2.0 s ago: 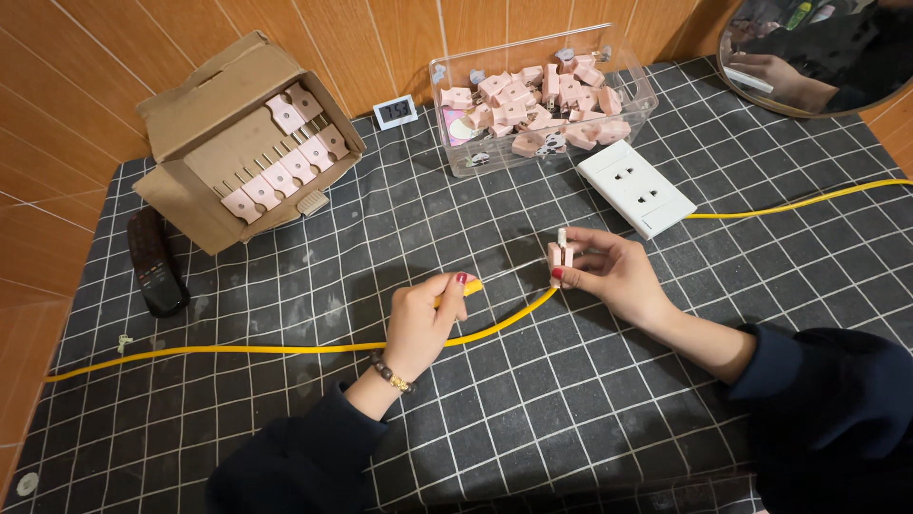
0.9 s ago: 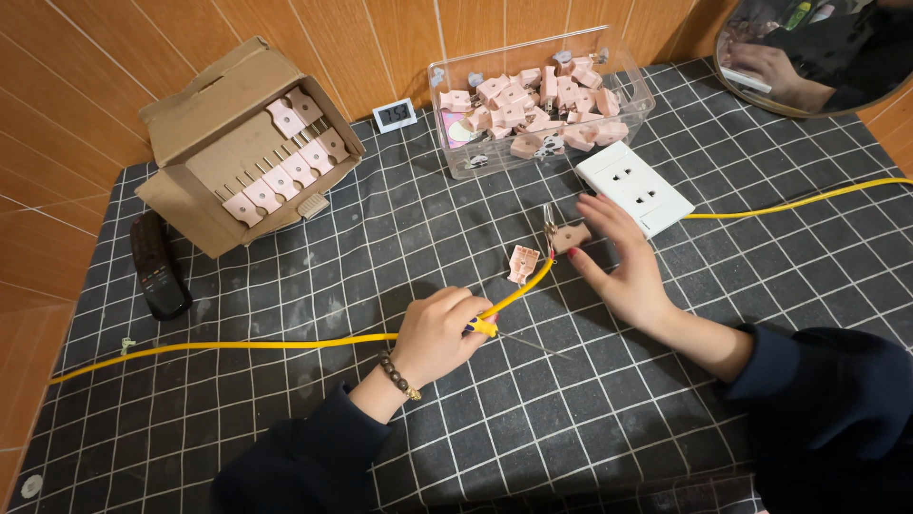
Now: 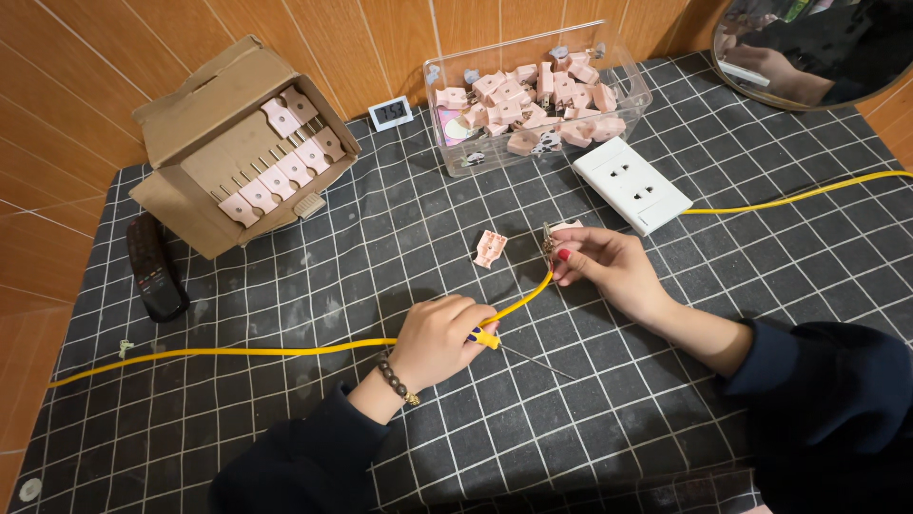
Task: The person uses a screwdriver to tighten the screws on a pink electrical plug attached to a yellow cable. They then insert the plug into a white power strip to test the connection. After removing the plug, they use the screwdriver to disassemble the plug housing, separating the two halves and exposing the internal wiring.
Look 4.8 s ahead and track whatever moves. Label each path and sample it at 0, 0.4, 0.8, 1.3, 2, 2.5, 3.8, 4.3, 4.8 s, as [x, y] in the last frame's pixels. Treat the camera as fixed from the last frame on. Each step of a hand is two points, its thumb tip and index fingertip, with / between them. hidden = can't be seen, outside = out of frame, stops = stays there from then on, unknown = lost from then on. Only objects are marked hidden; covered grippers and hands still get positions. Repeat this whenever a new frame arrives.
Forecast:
yellow-handled screwdriver: [494, 341] [498, 342] [485, 295] [481, 293] [484, 293] [480, 287] [497, 335] [502, 337] [478, 290]
metal plug prong: [548, 238] [548, 255] [555, 259] [552, 264] [552, 264] [551, 264] [541, 258] [519, 253] [519, 253]
left hand: [493, 323]/[491, 316] [505, 343]/[507, 306] [479, 305]/[486, 291] [474, 298]/[479, 288] [478, 302]/[486, 272] [471, 291]/[481, 275] [496, 333]/[497, 322] [503, 340]/[505, 312] [471, 297]/[477, 282]
right hand: [559, 252]/[551, 235] [560, 260]/[555, 246] [562, 263]/[557, 256] [562, 263]/[556, 254] [556, 264]/[557, 253] [555, 265]/[555, 254] [554, 255]/[543, 235] [558, 260]/[548, 255] [560, 255]/[550, 253]

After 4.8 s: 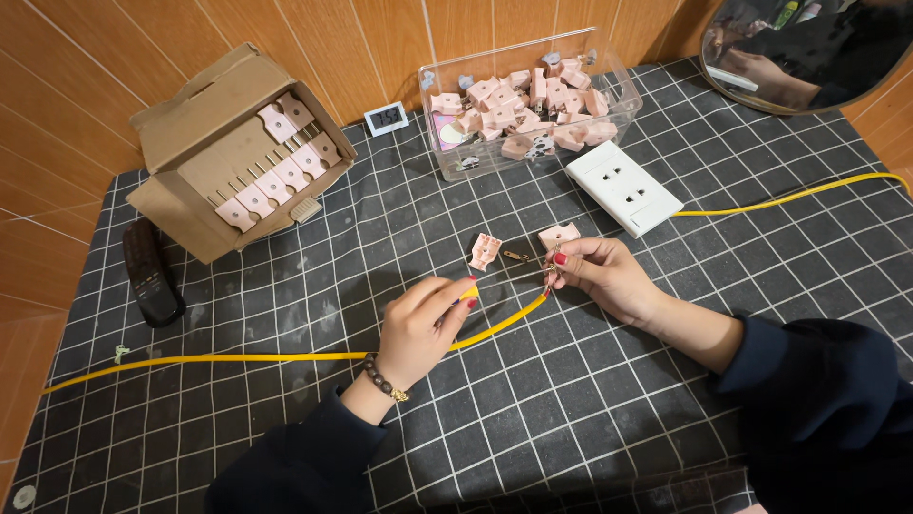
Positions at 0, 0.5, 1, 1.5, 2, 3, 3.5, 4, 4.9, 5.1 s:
yellow-handled screwdriver: [474, 291] [475, 292] [477, 295] [477, 291] [480, 312] [426, 277] [507, 376] [490, 354] [481, 339] [485, 343]
yellow cable with stripped end: [301, 357] [300, 357] [301, 357] [297, 355] [292, 358] [255, 321] stops
pink plug base half: [559, 236] [559, 236] [559, 236] [559, 236] [559, 236] [559, 236] [559, 236] [552, 240] [519, 306] [517, 312]
metal plug prong: [549, 264] [549, 264] [549, 264] [551, 263] [550, 264] [554, 261] [523, 333] [516, 329] [507, 303] [510, 310]
left hand: [467, 298]/[473, 284] [469, 297]/[478, 278] [475, 303]/[479, 277] [466, 296]/[479, 277] [489, 321]/[484, 305] [428, 281]/[427, 260] [507, 338]/[527, 337] [500, 325]/[508, 322] [492, 310]/[501, 305] [492, 312]/[503, 309]
right hand: [554, 257]/[544, 255] [550, 265]/[545, 261] [551, 266]/[549, 268] [551, 266]/[546, 263] [550, 258]/[545, 260] [560, 251]/[552, 255] [527, 344]/[516, 328] [568, 268]/[544, 238] [525, 303]/[507, 311] [514, 330]/[504, 326]

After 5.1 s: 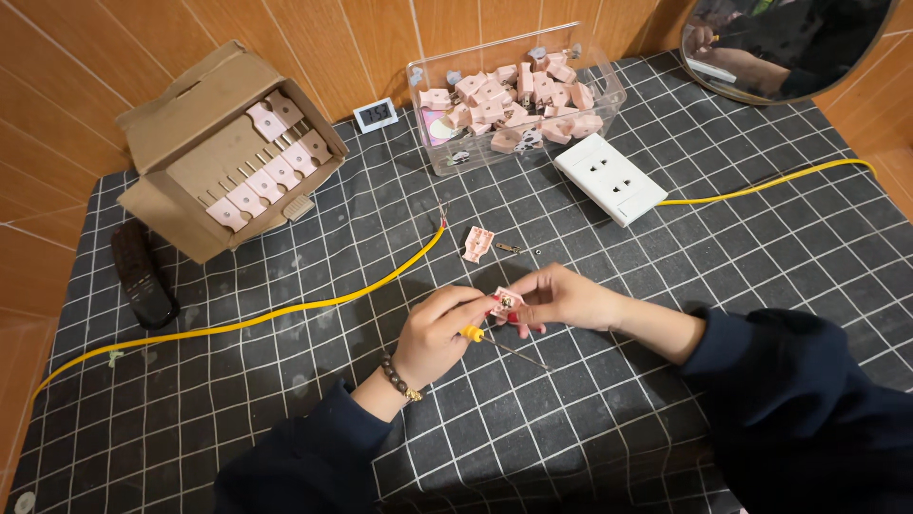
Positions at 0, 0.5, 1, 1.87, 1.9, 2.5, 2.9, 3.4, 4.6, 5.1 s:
yellow-handled screwdriver: [478, 336] [479, 332] [479, 331] [470, 278] [473, 280] [474, 294] [475, 295] [470, 290] stops
pink plug base half: [508, 304] [507, 309] [507, 313] [534, 252] stops
metal plug prong: [501, 303] [498, 305] [498, 306] [527, 244] stops
left hand: [483, 305]/[494, 301] [479, 306]/[492, 300] [479, 307]/[492, 300] [459, 295]/[463, 258] [461, 297]/[466, 261] [472, 306]/[474, 284] [473, 305]/[475, 287] [460, 299]/[463, 277] [465, 300]/[469, 286] [469, 301]/[477, 288]
right hand: [505, 321]/[495, 318] [506, 319]/[497, 321] [503, 316]/[495, 321] [530, 257]/[517, 246] [529, 257]/[517, 246] [528, 261]/[518, 242] [531, 260]/[523, 239] [531, 262]/[526, 241] stops

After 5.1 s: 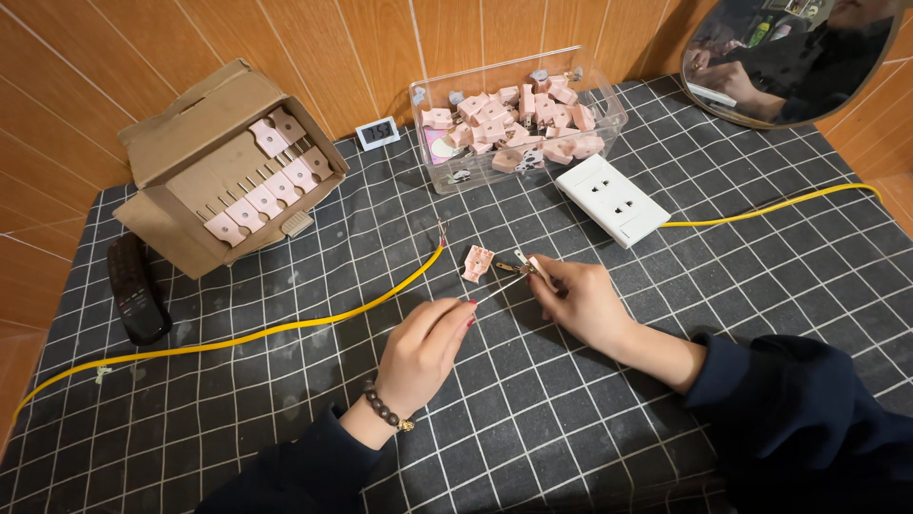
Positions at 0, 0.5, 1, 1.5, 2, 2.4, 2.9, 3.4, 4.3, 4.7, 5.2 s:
yellow-handled screwdriver: [472, 304] [453, 296] [440, 300] [450, 309] [458, 325] [472, 336] [479, 343] [465, 301] stops
pink plug base half: [538, 270] [536, 260] [521, 291] [516, 313] [513, 308] [506, 324] [508, 331] [525, 288] [538, 266] stops
metal plug prong: [505, 266] [505, 266] [480, 293] [481, 310] [486, 315] [488, 325] [494, 335] [515, 276] [531, 256] stops
metal plug prong: [524, 260] [535, 244] [518, 274] [508, 303] [504, 294] [493, 311] [495, 318] [524, 271] [544, 252] stops
left hand: [468, 317]/[476, 304] [455, 298]/[452, 281] [460, 303]/[464, 293] [464, 316]/[468, 302] [458, 319]/[473, 308] [466, 321]/[479, 319] [468, 326]/[485, 322] [464, 318]/[450, 278] [456, 317]/[454, 296] [456, 316]/[455, 303] [460, 317]/[463, 304]
right hand: [532, 280]/[528, 263] [536, 253]/[521, 260] [516, 288]/[498, 286] [513, 319]/[494, 314] [512, 309]/[501, 318] [505, 325]/[496, 336] [503, 341]/[502, 348] [518, 290]/[511, 292] [533, 267]/[527, 259] stops

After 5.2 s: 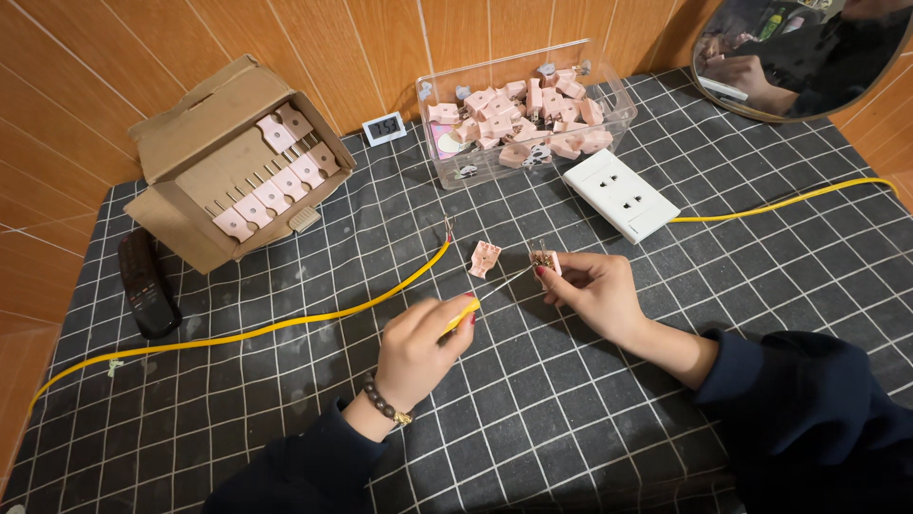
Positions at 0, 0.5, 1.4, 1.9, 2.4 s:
yellow-handled screwdriver: [474, 304] [473, 305] [475, 303] [472, 304] [440, 277]
pink plug base half: [545, 264] [546, 266] [545, 268] [546, 268] [564, 247]
metal plug prong: [536, 256] [535, 256] [533, 257] [535, 256] [556, 228]
metal plug prong: [546, 251] [542, 252] [539, 254] [540, 253] [570, 228]
left hand: [468, 313]/[471, 300] [472, 314]/[474, 295] [474, 311]/[483, 304] [473, 312]/[472, 293] [432, 289]/[442, 266]
right hand: [540, 270]/[537, 256] [540, 274]/[537, 257] [540, 278]/[537, 260] [540, 277]/[539, 261] [561, 243]/[553, 246]

